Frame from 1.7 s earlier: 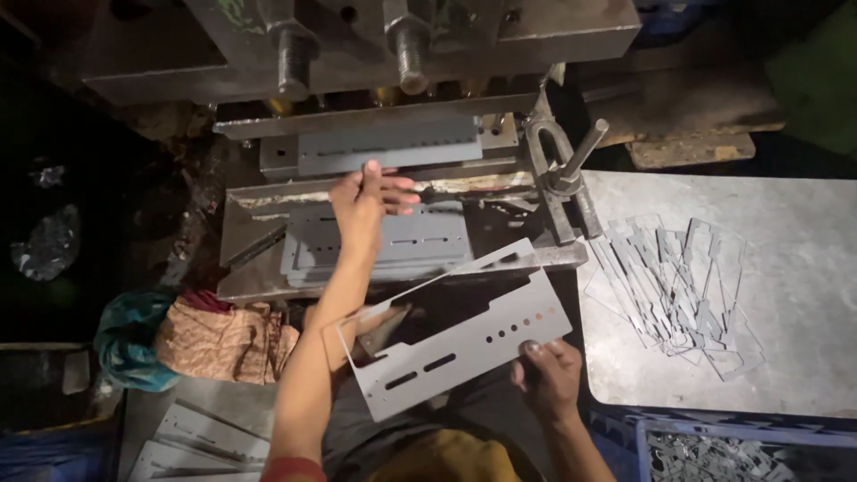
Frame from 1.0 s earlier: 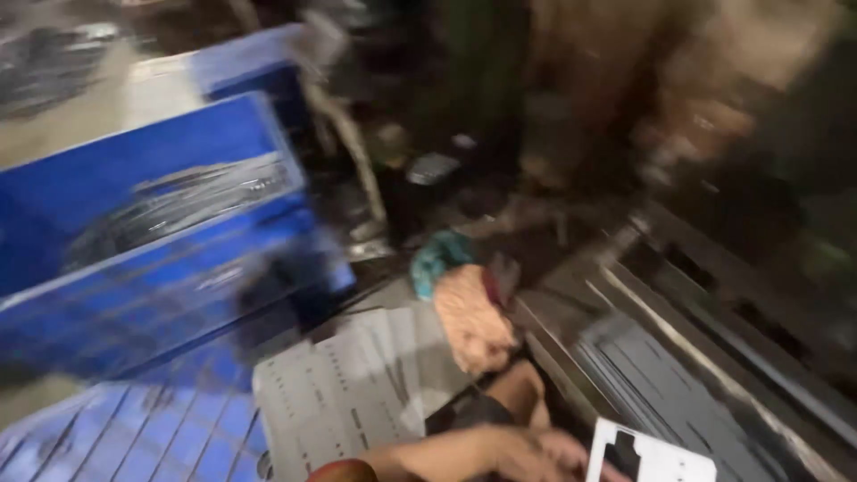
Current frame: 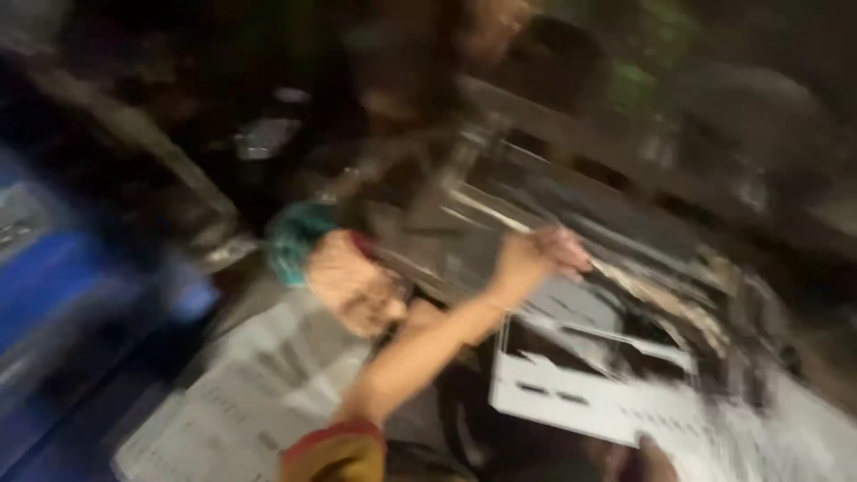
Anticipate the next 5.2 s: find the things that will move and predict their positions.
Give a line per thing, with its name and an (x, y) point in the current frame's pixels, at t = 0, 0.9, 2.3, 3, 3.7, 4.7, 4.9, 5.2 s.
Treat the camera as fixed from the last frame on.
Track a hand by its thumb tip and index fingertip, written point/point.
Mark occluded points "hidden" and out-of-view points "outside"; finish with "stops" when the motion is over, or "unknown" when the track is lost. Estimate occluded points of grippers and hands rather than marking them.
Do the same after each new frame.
grey perforated metal sheet: (589, 254) (578, 216) hidden hidden hidden hidden hidden hidden
grey perforated metal sheet: hidden (594, 428) (586, 224) (589, 339) hidden hidden hidden hidden
grey perforated metal sheet: (541, 275) (541, 275) (539, 287) (568, 225) (612, 226) (612, 226) (612, 226) (609, 234)
grey perforated metal sheet: hidden hidden hidden (551, 293) (510, 291) (503, 276) (460, 233) (500, 279)
left hand: (559, 239)/(569, 234) (582, 372)/(613, 378) (500, 338)/(524, 294) (523, 245)/(530, 250) (481, 320)/(516, 304) (501, 319)/(518, 296) (434, 277)/(440, 278) (467, 295)/(473, 283)

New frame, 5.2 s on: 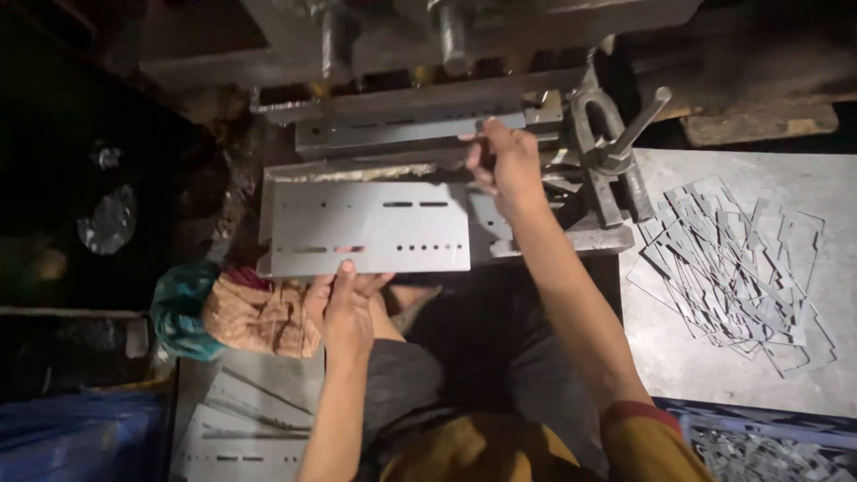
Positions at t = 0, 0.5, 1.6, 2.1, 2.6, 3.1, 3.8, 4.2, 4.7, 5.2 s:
grey perforated metal sheet: (426, 130) (493, 298) (483, 313) (383, 134) (420, 116) (420, 116) (655, 274) (696, 265) hidden hidden
grey perforated metal sheet: (371, 228) (406, 115) (418, 112) (433, 204) (497, 312) (418, 282) (411, 104) (420, 106) (419, 115) (419, 115)
grey perforated metal sheet: hidden (381, 214) (381, 214) (381, 214) (381, 214) (381, 214) (381, 214) (381, 214) (368, 231) (354, 247)
left hand: (347, 262)/(350, 246) (377, 143)/(391, 151) (426, 316)/(451, 279) (346, 190)/(354, 164) (471, 214)/(499, 226) (372, 292)/(382, 257) (363, 131)/(390, 130) (383, 118)/(411, 138) (358, 276)/(384, 231) (331, 289)/(322, 274)
right hand: (490, 127)/(464, 141) (567, 308)/(551, 332) (516, 212)/(496, 218) (507, 221)/(508, 240) (591, 302)/(571, 316) (480, 161)/(465, 159) (700, 335)/(691, 355) (795, 357)/(754, 376) (659, 322)/(649, 314) (514, 206)/(503, 199)

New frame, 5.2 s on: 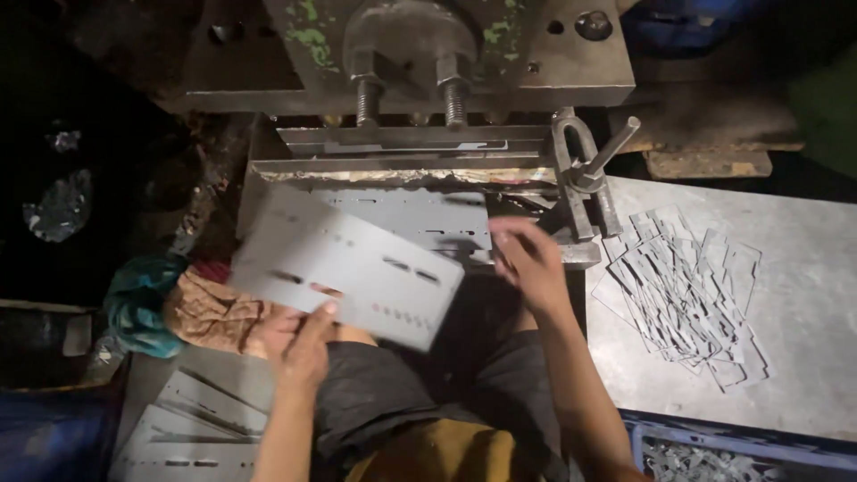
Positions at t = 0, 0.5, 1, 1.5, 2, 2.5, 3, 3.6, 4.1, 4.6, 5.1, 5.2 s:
grey perforated metal sheet: (422, 147) (482, 275) hidden hidden hidden hidden hidden hidden hidden hidden hidden hidden
grey perforated metal sheet: (348, 265) (405, 151) (421, 145) (421, 145) (448, 323) (502, 352) (347, 245) (414, 141) (414, 141) (436, 243) (719, 301) (715, 298)
grey perforated metal sheet: (408, 218) (408, 218) (408, 232) (314, 272) (405, 139) (412, 145) (407, 142) (460, 335) (451, 324) (392, 145) (404, 162) (403, 149)
left hand: (320, 306)/(312, 290) (382, 183)/(394, 176) (451, 288)/(445, 222) (285, 295)/(284, 275) (389, 156)/(405, 166) (455, 319)/(481, 305) (311, 280)/(322, 247) (406, 164)/(429, 181) (405, 313)/(432, 283) (368, 171)/(379, 158) (381, 179)/(393, 176) (362, 206)/(373, 208)
right hand: (503, 234)/(492, 227) (566, 299)/(556, 308) (680, 353)/(663, 342) (494, 214)/(482, 199) (548, 321)/(531, 342) (546, 277)/(535, 292) (464, 158)/(448, 171) (542, 345)/(528, 356) (486, 243)/(483, 246) (526, 262)/(536, 255) (810, 408)/(777, 410) (794, 408)/(763, 407)

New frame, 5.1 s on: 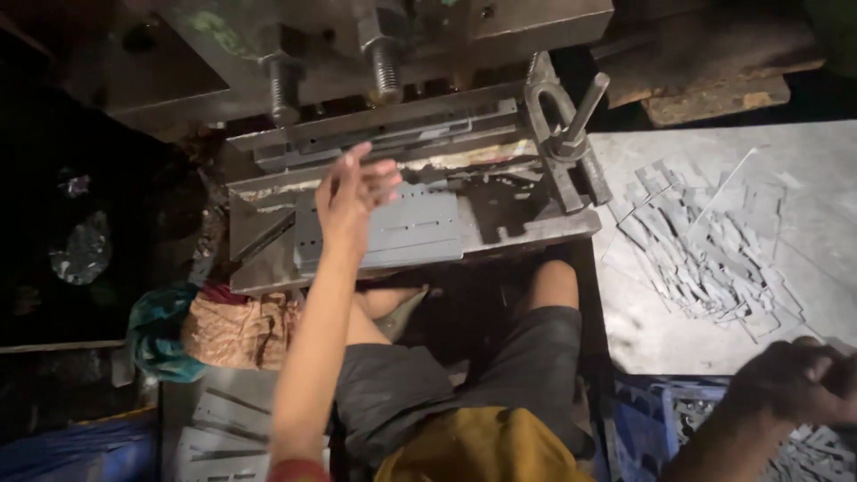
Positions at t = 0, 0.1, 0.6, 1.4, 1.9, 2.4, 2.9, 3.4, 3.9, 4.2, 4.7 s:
grey perforated metal sheet: (743, 248) (738, 246) (713, 234) (682, 235) (679, 231) hidden hidden hidden hidden hidden hidden
grey perforated metal sheet: (382, 142) (378, 128) (389, 193) (387, 126) (386, 118) (387, 123) (387, 123) (394, 127) (583, 282) hidden hidden
grey perforated metal sheet: (382, 228) (382, 228) (382, 228) (382, 228) (382, 228) (372, 238) (348, 221) (293, 281) (377, 130) (384, 127) (384, 127)
grey perforated metal sheet: hidden hidden hidden hidden hidden (376, 228) (376, 228) (376, 228) (376, 228) (369, 226) (337, 220)
left hand: (359, 164)/(373, 158) (345, 196)/(356, 196) (360, 227)/(367, 191) (358, 152)/(378, 142) (362, 125)/(393, 147) (402, 289)/(399, 233) (361, 237)/(369, 213) (292, 310)/(273, 286) (379, 137)/(406, 147) (412, 276)/(387, 204) (330, 254)/(351, 224)
right hand: (849, 351)/(811, 357) (831, 352)/(795, 354) (807, 328)/(762, 329) (762, 309)/(736, 325) (775, 310)/(745, 327) (684, 304)/(667, 302) (537, 270)/(528, 272) (464, 130)/(444, 144) (704, 324)/(673, 341) (787, 325)/(748, 302) (459, 281)/(435, 283)

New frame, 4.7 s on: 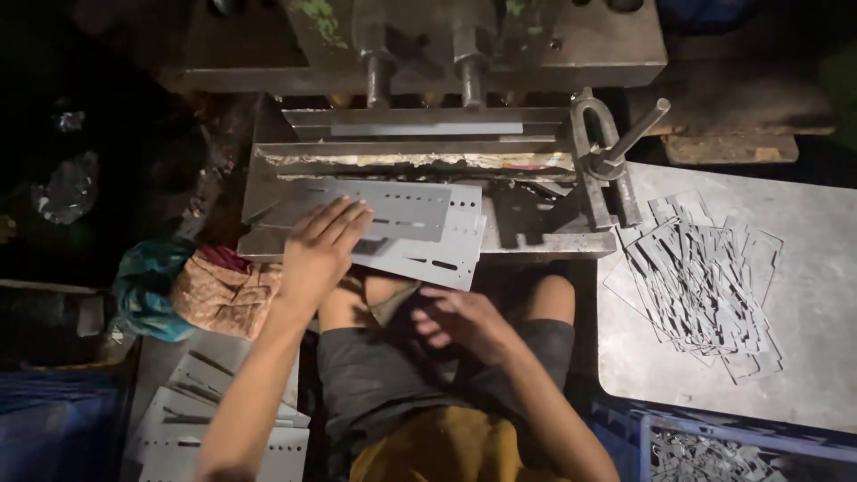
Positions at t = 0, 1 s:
grey perforated metal sheet: (426, 129) (454, 298)
grey perforated metal sheet: (359, 210) (407, 116)
left hand: (341, 244)/(366, 218) (403, 128)/(424, 142)
right hand: (461, 288)/(436, 288) (530, 307)/(513, 307)

